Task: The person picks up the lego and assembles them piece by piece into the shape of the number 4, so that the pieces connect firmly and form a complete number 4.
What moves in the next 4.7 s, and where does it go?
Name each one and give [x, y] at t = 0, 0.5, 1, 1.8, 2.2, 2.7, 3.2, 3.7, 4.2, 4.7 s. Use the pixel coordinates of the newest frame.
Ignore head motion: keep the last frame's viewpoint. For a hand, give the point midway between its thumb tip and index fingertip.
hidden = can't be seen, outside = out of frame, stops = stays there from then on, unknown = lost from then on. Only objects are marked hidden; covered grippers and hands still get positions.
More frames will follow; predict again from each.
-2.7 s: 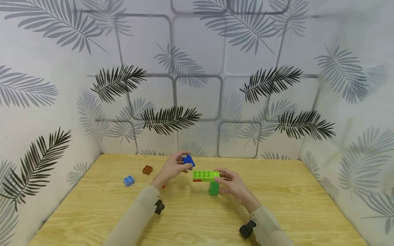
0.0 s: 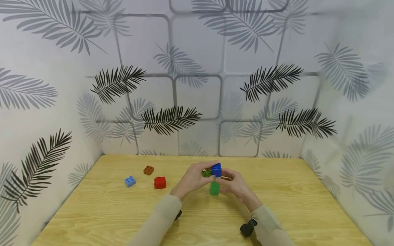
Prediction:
red lego brick: [160, 182] [160, 182] [160, 182] [160, 182] [160, 182] [160, 182] [160, 182] [161, 183] [168, 176] [175, 168]
left hand: [217, 165] [217, 166] [213, 166] [195, 163] [180, 159] [170, 168] [168, 176] [169, 177] [174, 168] [180, 162]
right hand: [215, 170] [217, 163] stops

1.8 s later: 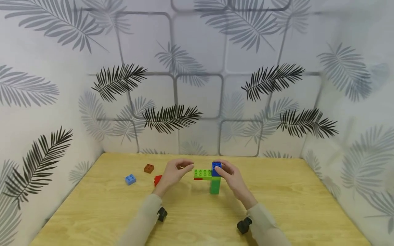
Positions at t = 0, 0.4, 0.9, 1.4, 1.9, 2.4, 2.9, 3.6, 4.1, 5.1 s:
red lego brick: [158, 180] [158, 180] [158, 180] [158, 180] [162, 181] [168, 174] [176, 166] [194, 167] [199, 169] [198, 169]
left hand: [195, 161] [180, 157] [171, 167] [168, 174] [169, 175] [174, 167] [181, 161] [198, 162] [202, 165] [202, 166]

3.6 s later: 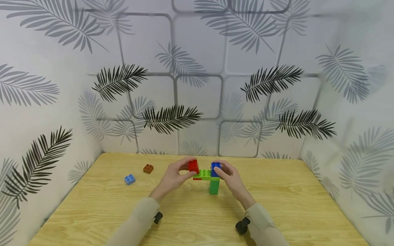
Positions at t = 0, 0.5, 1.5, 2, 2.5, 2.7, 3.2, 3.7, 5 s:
brown lego brick: [148, 169] [148, 169] [148, 169] [148, 169] [148, 169] [148, 169] [148, 169] [148, 169] [163, 179]
left hand: [198, 163] [202, 165] [201, 167] [198, 163] [187, 162] [181, 158] [169, 157] [160, 160] [169, 177]

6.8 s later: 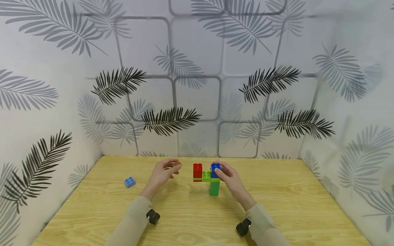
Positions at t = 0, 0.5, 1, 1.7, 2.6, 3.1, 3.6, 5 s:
brown lego brick: [175, 164] [185, 160] [202, 160] [214, 164] [215, 167] [214, 164] stops
left hand: [183, 159] [191, 156] [204, 157] [215, 161] [216, 163] [211, 160] [191, 156] [155, 172]

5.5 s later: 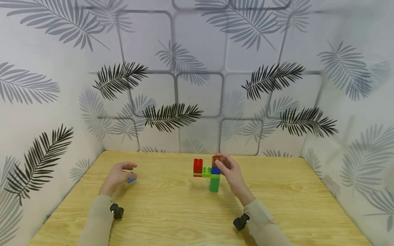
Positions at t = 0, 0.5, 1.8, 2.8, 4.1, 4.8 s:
light blue lego brick: [131, 179] [133, 176] [152, 173] [171, 162] [198, 160] [198, 162]
left hand: [143, 167] [141, 173] [158, 168] [177, 157] [200, 157] [201, 161]

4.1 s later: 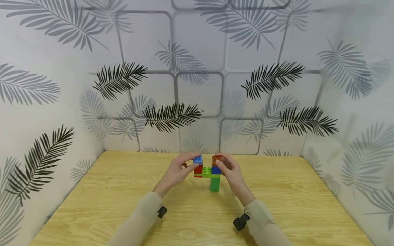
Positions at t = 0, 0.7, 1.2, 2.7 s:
left hand: [201, 156] [201, 161] [199, 158] [193, 166]
right hand: [216, 155] [216, 155] [214, 158] [210, 167]

